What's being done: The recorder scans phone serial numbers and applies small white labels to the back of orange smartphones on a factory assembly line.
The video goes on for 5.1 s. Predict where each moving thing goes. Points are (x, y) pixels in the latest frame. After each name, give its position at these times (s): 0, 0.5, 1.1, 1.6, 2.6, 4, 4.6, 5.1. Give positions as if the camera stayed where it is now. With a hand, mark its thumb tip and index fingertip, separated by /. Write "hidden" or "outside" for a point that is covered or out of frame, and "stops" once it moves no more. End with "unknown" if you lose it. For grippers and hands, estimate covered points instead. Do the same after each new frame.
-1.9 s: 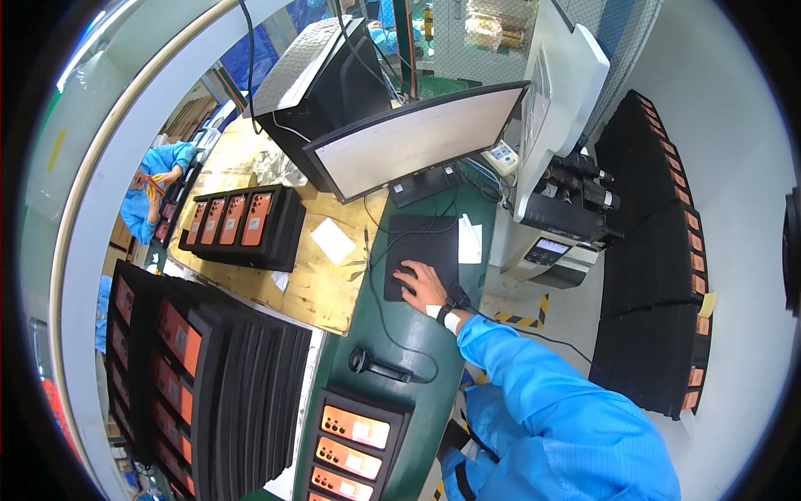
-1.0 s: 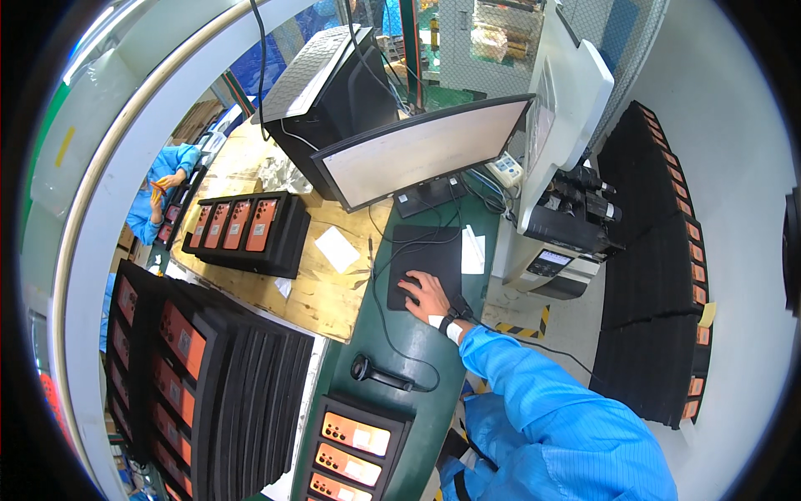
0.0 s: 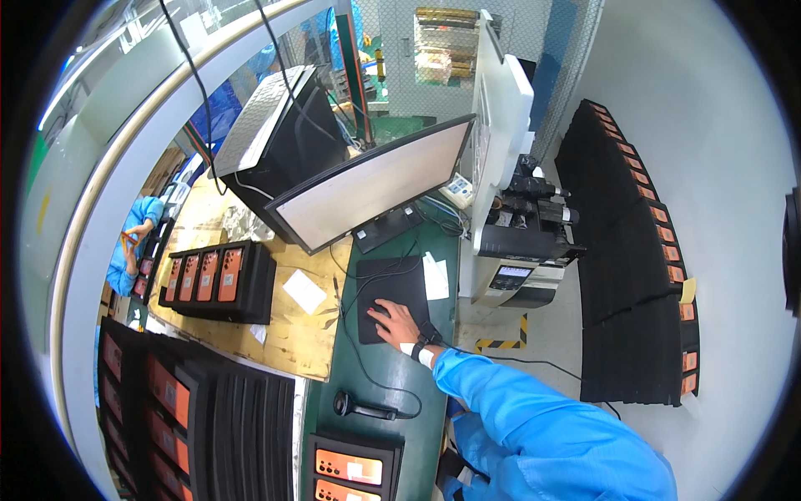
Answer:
right hand: (380, 327)/(371, 311) (378, 325)/(370, 309) (378, 328)/(370, 311) (414, 366)/(408, 351) (382, 402)/(370, 372) (434, 417)/(435, 421) (513, 491)/(506, 489) outside/(493, 499)

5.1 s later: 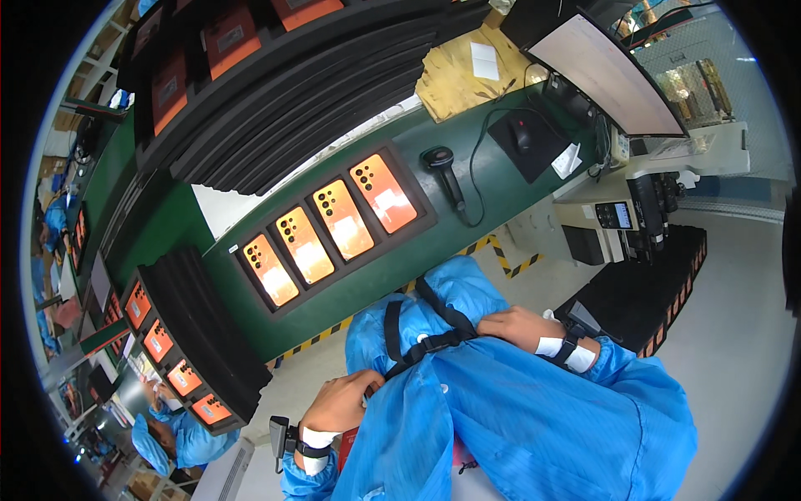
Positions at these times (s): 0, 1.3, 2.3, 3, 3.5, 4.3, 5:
black handheld barcode scanner: (444, 172) (444, 172) (444, 172) (447, 164) (452, 168) (377, 220) (329, 248)
left hand: (378, 402)/(379, 387) (373, 413)/(370, 408) (359, 344)/(360, 348) (243, 275)/(257, 270) (256, 277)/(268, 274) (257, 276)/(266, 281) (260, 276)/(272, 282)
right hand: (487, 343)/(484, 334) (519, 252)/(518, 260) (469, 331)/(469, 337) (448, 173)/(471, 153) (445, 178)/(449, 161) (385, 236)/(384, 205) (345, 260)/(337, 228)

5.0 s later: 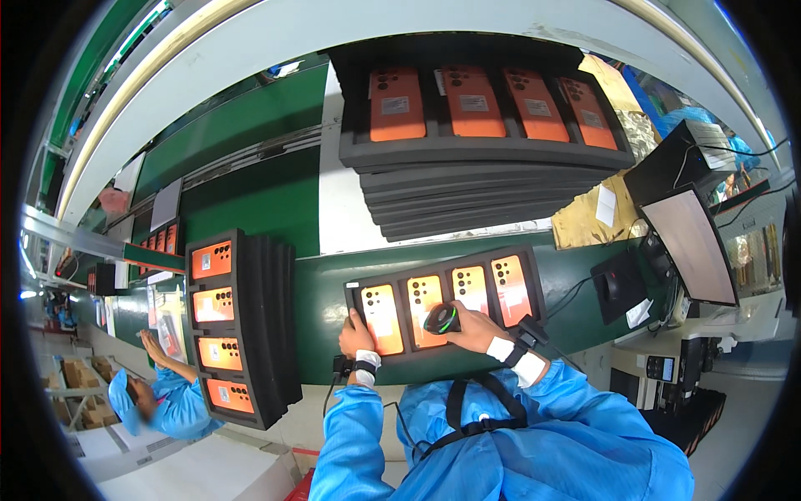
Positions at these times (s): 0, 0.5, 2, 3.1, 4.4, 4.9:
black computer mouse: (609, 284) (609, 284) (609, 284) (609, 284) (625, 258) (625, 262)
black handheld barcode scanner: (443, 319) (393, 329) (760, 368) (543, 308) (539, 317) (546, 306)
left hand: (352, 309)/(354, 319) (353, 311)/(356, 324) (347, 297)/(339, 300) (345, 300)/(334, 300) (349, 300)/(333, 293) (340, 306)/(324, 295)
right hand: (449, 335)/(452, 305) (398, 341)/(395, 314) (753, 379)/(756, 344) (533, 313)/(552, 300) (611, 262)/(630, 261) (550, 312)/(554, 303)

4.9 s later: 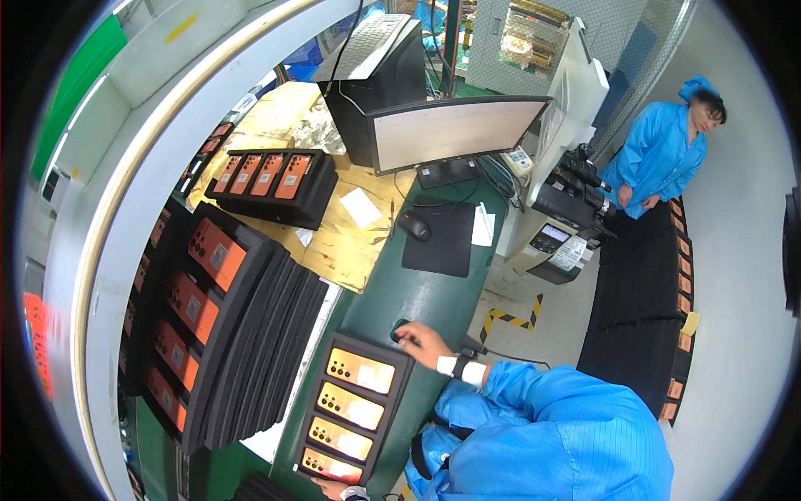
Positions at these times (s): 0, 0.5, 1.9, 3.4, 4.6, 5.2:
strip of white printed labels: (569, 253) (569, 253) (569, 253) (569, 253) (573, 269) (509, 333)
right hand: (404, 343)/(400, 333) (457, 269)/(467, 258) (454, 297)/(456, 289) (405, 395)/(393, 395) (564, 251)/(562, 252) (502, 322)/(499, 315)

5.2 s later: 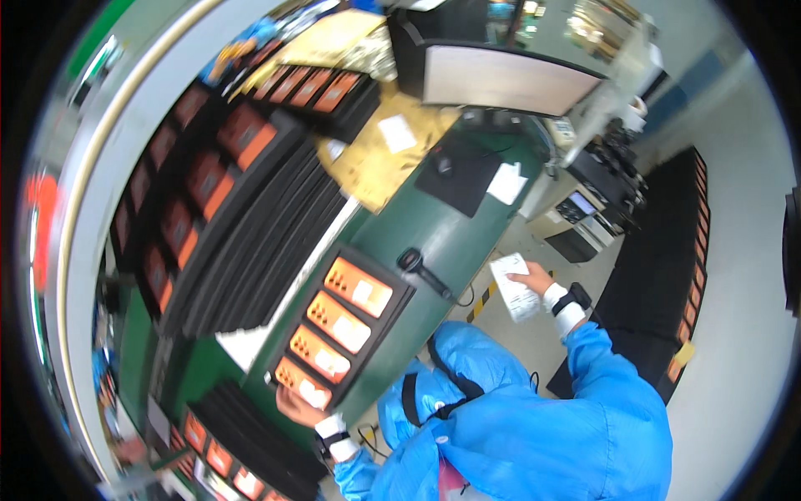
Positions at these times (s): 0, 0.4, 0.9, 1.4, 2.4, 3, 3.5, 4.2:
strip of white printed labels: (514, 286) (334, 375) (266, 430) (272, 422) (349, 368) (350, 349) (328, 326) (314, 346)
small white label: hidden hidden hidden hidden hidden (407, 334) (402, 263) (350, 270)
orange smartphone: (358, 287) (358, 287) (358, 287) (358, 287) (358, 287) (358, 287) (348, 282) (336, 290)
left hand: (293, 390)/(287, 387) (331, 378)/(345, 337) (290, 402)/(293, 367) (260, 401)/(255, 374) (381, 355)/(376, 347) (370, 340)/(368, 341) (389, 293)/(388, 288) (377, 313)/(376, 307)
right hand: (509, 278)/(508, 272) (375, 365)/(365, 352) (345, 410)/(337, 394) (373, 412)/(372, 399) (382, 339)/(384, 335) (391, 323)/(399, 322) (408, 259)/(406, 252) (366, 272)/(353, 263)

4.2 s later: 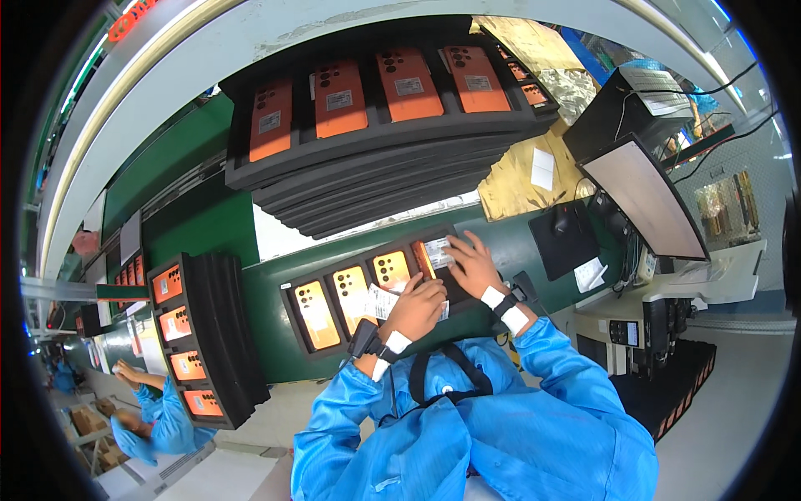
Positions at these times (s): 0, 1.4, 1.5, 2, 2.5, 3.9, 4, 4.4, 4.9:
strip of white printed labels: (387, 303) (421, 336) (422, 336) (418, 316) (408, 312) (406, 332) stops
small white label: hidden hidden hidden (467, 294) (425, 270) hidden hidden hidden hidden
left hand: (443, 306)/(444, 300) (423, 324)/(421, 316) (424, 323)/(421, 316) (418, 313)/(415, 308) (409, 305)/(409, 300) (404, 323)/(404, 312) (405, 325)/(406, 314) stops
right hand: (452, 264)/(447, 248) (432, 313)/(434, 311) (432, 311)/(434, 309) (471, 288)/(470, 279) (437, 272)/(433, 262) (417, 311)/(415, 303) (414, 311)/(413, 304) (411, 315)/(413, 312) (440, 313)/(438, 310)

